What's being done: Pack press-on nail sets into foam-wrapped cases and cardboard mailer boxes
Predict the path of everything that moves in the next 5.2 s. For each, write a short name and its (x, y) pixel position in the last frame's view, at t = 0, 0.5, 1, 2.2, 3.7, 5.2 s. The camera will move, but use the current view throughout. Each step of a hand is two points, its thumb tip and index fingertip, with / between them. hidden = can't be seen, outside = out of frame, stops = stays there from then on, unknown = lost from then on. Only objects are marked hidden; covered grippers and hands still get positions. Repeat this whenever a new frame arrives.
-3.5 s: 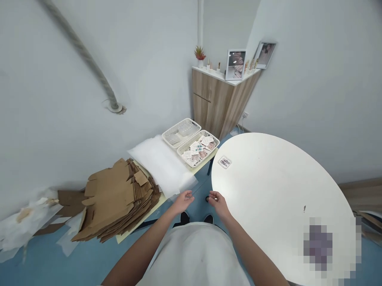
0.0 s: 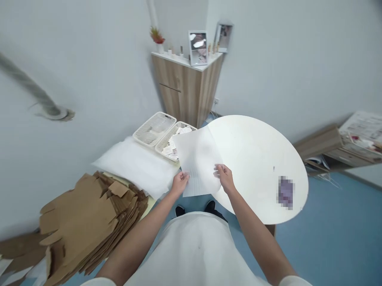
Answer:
clear press-on nail case: (207, 149) (207, 149) (207, 149) (207, 149) (227, 165) (238, 187)
white foam sheet: (199, 162) (228, 176) (228, 182) (226, 184) (225, 180) (225, 180)
left hand: (190, 177)/(190, 175) (219, 176)/(218, 171) (222, 175)/(220, 171) (227, 185)/(228, 176) (223, 171)/(223, 161) (231, 193)/(234, 186)
right hand: (219, 166)/(215, 167) (250, 187)/(248, 183) (251, 190)/(253, 183) (244, 190)/(245, 181) (230, 172)/(232, 166) (242, 196)/(242, 188)

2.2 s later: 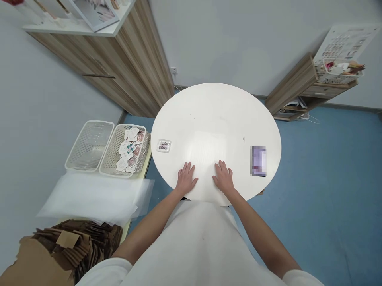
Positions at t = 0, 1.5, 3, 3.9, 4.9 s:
clear press-on nail case: (164, 146) (188, 159) (208, 176) stops
white foam sheet: (204, 168) (203, 163) (203, 163) (205, 159) (205, 160)
left hand: (196, 178)/(195, 167) (185, 167)/(184, 155) (201, 186)/(204, 176) (201, 189)/(206, 175) (201, 180)/(205, 176)
right hand: (216, 176)/(215, 165) (189, 169)/(193, 158) (213, 185)/(212, 175) (211, 184)/(206, 173) (216, 181)/(210, 175)

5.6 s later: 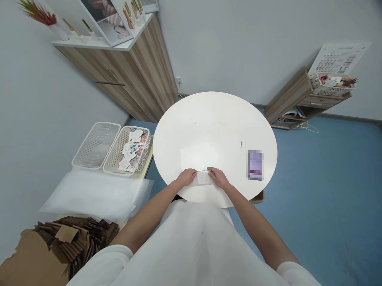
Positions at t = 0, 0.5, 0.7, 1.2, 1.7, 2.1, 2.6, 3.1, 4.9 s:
left hand: (196, 173)/(198, 176) (203, 188)/(203, 172) (202, 187)/(203, 173) (196, 189)/(202, 176) (190, 174)/(193, 174) (186, 171)/(185, 173) (190, 178)/(197, 168) (196, 183)/(200, 173) (193, 179)/(185, 176)
right hand: (210, 174)/(207, 169) (207, 171)/(206, 173) (208, 170)/(206, 170) (205, 191)/(202, 182) (207, 178)/(205, 174) (211, 174)/(212, 179) (211, 177)/(216, 168) (209, 176)/(212, 174) (208, 185)/(204, 177)

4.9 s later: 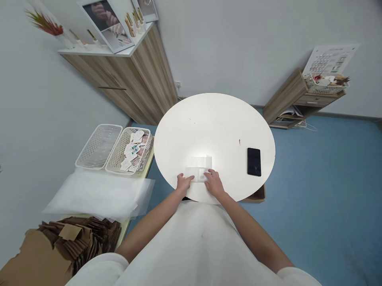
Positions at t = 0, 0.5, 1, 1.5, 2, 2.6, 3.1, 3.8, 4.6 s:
clear press-on nail case: (202, 175) (206, 177) (205, 177) hidden hidden (205, 170) (204, 170) (201, 167) (186, 164)
white foam sheet: (199, 170) (205, 168) (205, 169) (204, 169) (205, 176) (205, 170) (204, 170) (202, 168) (186, 164)
left hand: (193, 176)/(186, 175) (207, 179)/(208, 179) (204, 181)/(207, 177) (202, 185)/(205, 173) (200, 184)/(206, 178) (200, 172)/(197, 167) (198, 175)/(198, 171) (198, 175)/(198, 169) (182, 171)/(181, 165)
right hand: (208, 183)/(204, 175) (209, 182)/(207, 172) (210, 176)/(210, 171) (207, 186)/(203, 178) (206, 186)/(203, 179) (209, 170)/(211, 163) (206, 179)/(208, 170) (242, 166)/(252, 162) (186, 177)/(191, 163)

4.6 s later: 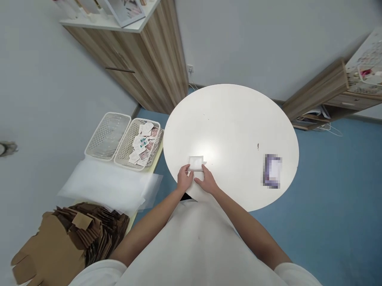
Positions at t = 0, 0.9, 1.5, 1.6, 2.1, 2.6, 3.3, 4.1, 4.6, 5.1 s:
clear press-on nail case: (196, 164) (173, 144) stops
white foam sheet: (196, 164) (174, 144) stops
brown cardboard mailer box: (49, 251) (49, 251) (49, 251) (49, 251) (49, 251) (42, 270) (32, 276) (21, 284) (78, 241) (169, 183)
left hand: (191, 171)/(190, 165) (168, 165)/(165, 153) (158, 193)/(158, 184) (153, 197)/(153, 189) (100, 240)/(102, 228) (71, 282)/(65, 274) outside/(72, 278) outside (94, 272)/(103, 260) (151, 211)/(126, 200)
right hand: (196, 179)/(202, 164) (174, 163)/(184, 149) (164, 190)/(162, 184) (160, 193)/(158, 191) (117, 225)/(116, 221) (79, 266)/(64, 255) (55, 259)/(59, 238) unknown

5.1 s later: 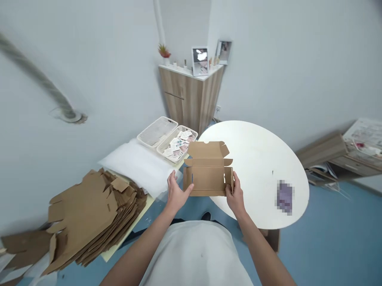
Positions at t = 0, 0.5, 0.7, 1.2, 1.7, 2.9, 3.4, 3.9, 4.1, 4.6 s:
brown cardboard mailer box: (208, 169) (231, 179) (231, 179) (235, 175) (236, 174) (231, 180) (231, 181) (231, 180) (230, 180) (226, 183)
left hand: (190, 186)/(175, 172) (210, 179)/(211, 177) (212, 176)/(213, 176) (216, 172)/(215, 170) (221, 191)/(227, 185) (218, 190)/(228, 179) (211, 183)/(211, 172) (216, 179)/(217, 175) (219, 181)/(218, 176) (211, 183)/(213, 179)
right hand: (228, 187)/(234, 174) (249, 196)/(254, 190) (250, 193)/(251, 189) (249, 195)/(256, 192) (254, 173)/(257, 173) (230, 204)/(238, 184) (232, 203)/(238, 184) (230, 203)/(236, 185) (229, 203)/(235, 185) (221, 209)/(232, 186)

